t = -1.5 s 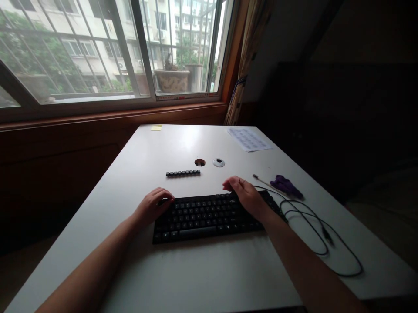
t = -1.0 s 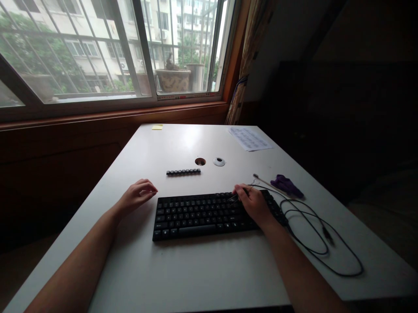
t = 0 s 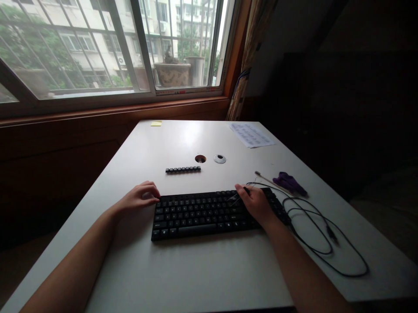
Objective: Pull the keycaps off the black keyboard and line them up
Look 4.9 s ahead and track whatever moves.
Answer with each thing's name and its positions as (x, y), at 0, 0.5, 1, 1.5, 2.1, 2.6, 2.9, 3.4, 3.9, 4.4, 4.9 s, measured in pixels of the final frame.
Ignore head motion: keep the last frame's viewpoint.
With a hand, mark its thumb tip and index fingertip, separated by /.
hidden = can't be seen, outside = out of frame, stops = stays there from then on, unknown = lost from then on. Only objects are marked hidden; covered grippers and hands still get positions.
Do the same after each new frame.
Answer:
wire keycap puller with black handle: (243, 191) (244, 189) (236, 192) (229, 198) (229, 197) (228, 197) (230, 196) (229, 196) (229, 191) (226, 186) (227, 185)
right hand: (237, 187)/(240, 198) (236, 186)/(243, 198) (230, 189)/(236, 202) (221, 194)/(227, 203) (223, 194)/(227, 203) (223, 194)/(228, 202) (224, 193)/(230, 202) (224, 194)/(228, 202) (226, 192)/(224, 185) (231, 188)/(231, 193) (230, 187)/(231, 192)

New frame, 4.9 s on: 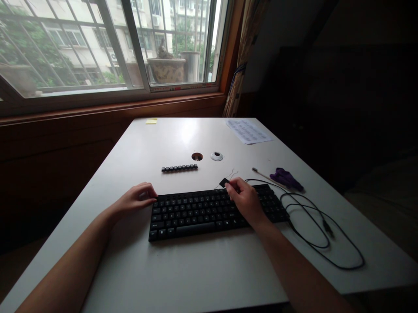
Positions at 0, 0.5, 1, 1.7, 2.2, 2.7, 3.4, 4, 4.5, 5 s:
wire keycap puller with black handle: (224, 183) (224, 182) (226, 181) (226, 182) (205, 190) (201, 192) (201, 192) (207, 191) (207, 190) (196, 199)
black keycap: hidden (215, 191) (215, 190) (215, 191) (190, 206) (187, 206) (185, 208) (189, 206) (175, 196) (169, 191)
left hand: (156, 200)/(154, 200) (156, 199)/(154, 199) (156, 200)/(154, 199) (156, 194)/(157, 195) (178, 207)/(180, 199) (185, 212)/(184, 205) (185, 211)/(185, 205) (183, 211)/(190, 204) (174, 197)/(174, 193) (168, 194)/(166, 191)
right hand: (227, 185)/(229, 190) (227, 183)/(229, 188) (228, 182)/(230, 187) (229, 183)/(230, 187) (209, 189)/(209, 193) (205, 193)/(205, 196) (205, 193)/(205, 197) (212, 190)/(212, 196) (210, 191)/(211, 195) (199, 199)/(200, 203)

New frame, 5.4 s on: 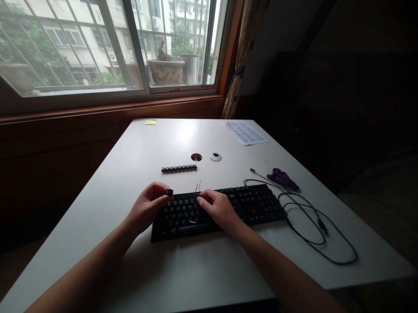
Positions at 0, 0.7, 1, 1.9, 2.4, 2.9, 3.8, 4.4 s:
wire keycap puller with black handle: (197, 200) (197, 183) stops
black keycap: (169, 192) (172, 196) (173, 198) (189, 208) (189, 211) (203, 185) (203, 167) (200, 165)
left hand: (170, 198)/(166, 194) (172, 200)/(167, 197) (174, 202)/(170, 199) (184, 213)/(186, 213) (184, 212)/(187, 211) (175, 203)/(180, 199) (170, 197)/(173, 194) (170, 197)/(173, 195)
right hand: (200, 199)/(199, 202) (200, 201)/(198, 202) (200, 201)/(197, 202) (193, 212)/(192, 208) (192, 215)/(190, 209) (206, 190)/(204, 186) (204, 170)/(203, 166) (201, 167)/(200, 166)

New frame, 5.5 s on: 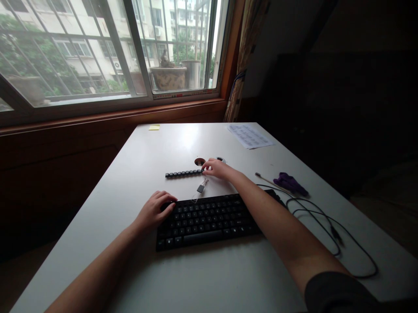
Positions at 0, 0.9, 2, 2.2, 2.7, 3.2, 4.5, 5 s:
wire keycap puller with black handle: (201, 188) (201, 188) (201, 188) (201, 188) (201, 189) (227, 177) (251, 184) (245, 180)
right hand: (204, 173)/(202, 171) (204, 174)/(202, 170) (204, 172)/(202, 167) (208, 167)/(207, 164) (203, 193)/(196, 193) (229, 182)/(224, 174) (263, 177)/(248, 176) (252, 182)/(248, 169)

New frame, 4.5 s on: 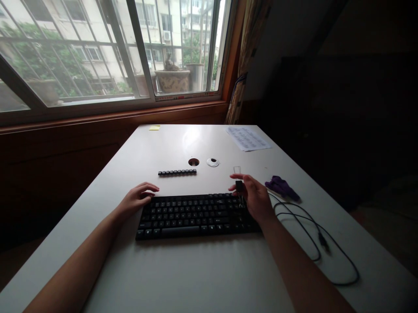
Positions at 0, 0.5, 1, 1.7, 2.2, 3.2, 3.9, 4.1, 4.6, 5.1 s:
wire keycap puller with black handle: (239, 185) (234, 181) (232, 179) (237, 178) (222, 187) (220, 190) (224, 188) (224, 188) (218, 189) (216, 192)
black keycap: hidden hidden hidden hidden (211, 196) (211, 196) (210, 195) (210, 195) (199, 196) (197, 194)
left hand: (153, 196)/(158, 193) (152, 196)/(159, 193) (154, 195)/(159, 193) (154, 195)/(159, 194) (154, 195)/(159, 194) (155, 196)/(160, 195) (155, 196)/(160, 194) (157, 194)/(162, 192) (199, 204)/(202, 194) (199, 200)/(199, 196)
right hand: (246, 178)/(234, 177) (238, 182)/(235, 170) (234, 183)/(234, 172) (234, 182)/(231, 182) (221, 189)/(223, 198) (218, 191)/(222, 199) (221, 188)/(225, 199) (221, 189)/(224, 199) (216, 189)/(214, 197) (214, 191)/(211, 199)

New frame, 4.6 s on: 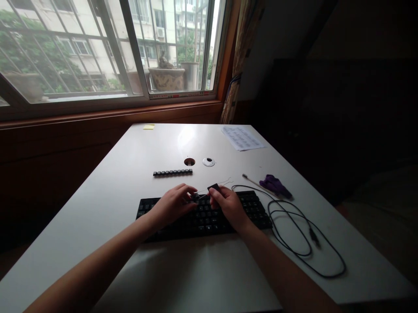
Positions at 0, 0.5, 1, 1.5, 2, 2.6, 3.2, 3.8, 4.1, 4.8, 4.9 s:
wire keycap puller with black handle: (214, 189) (212, 191) (212, 194) (213, 195) (216, 193) (211, 199) stops
black keycap: (195, 197) (194, 195) (192, 196) (188, 191) (192, 192) (196, 198) (197, 201) stops
left hand: (195, 205)/(198, 195) (196, 200)/(195, 197) (194, 202)/(194, 199) (190, 196)/(189, 191) (193, 197)/(195, 191) (197, 204)/(195, 201) (196, 206)/(197, 204) (197, 206)/(196, 207) (197, 205)/(198, 206) stops
right hand: (212, 189)/(210, 196) (210, 191)/(208, 199) (210, 195)/(210, 206) (210, 197)/(212, 202) (215, 200)/(217, 195) (203, 203)/(201, 200) stops

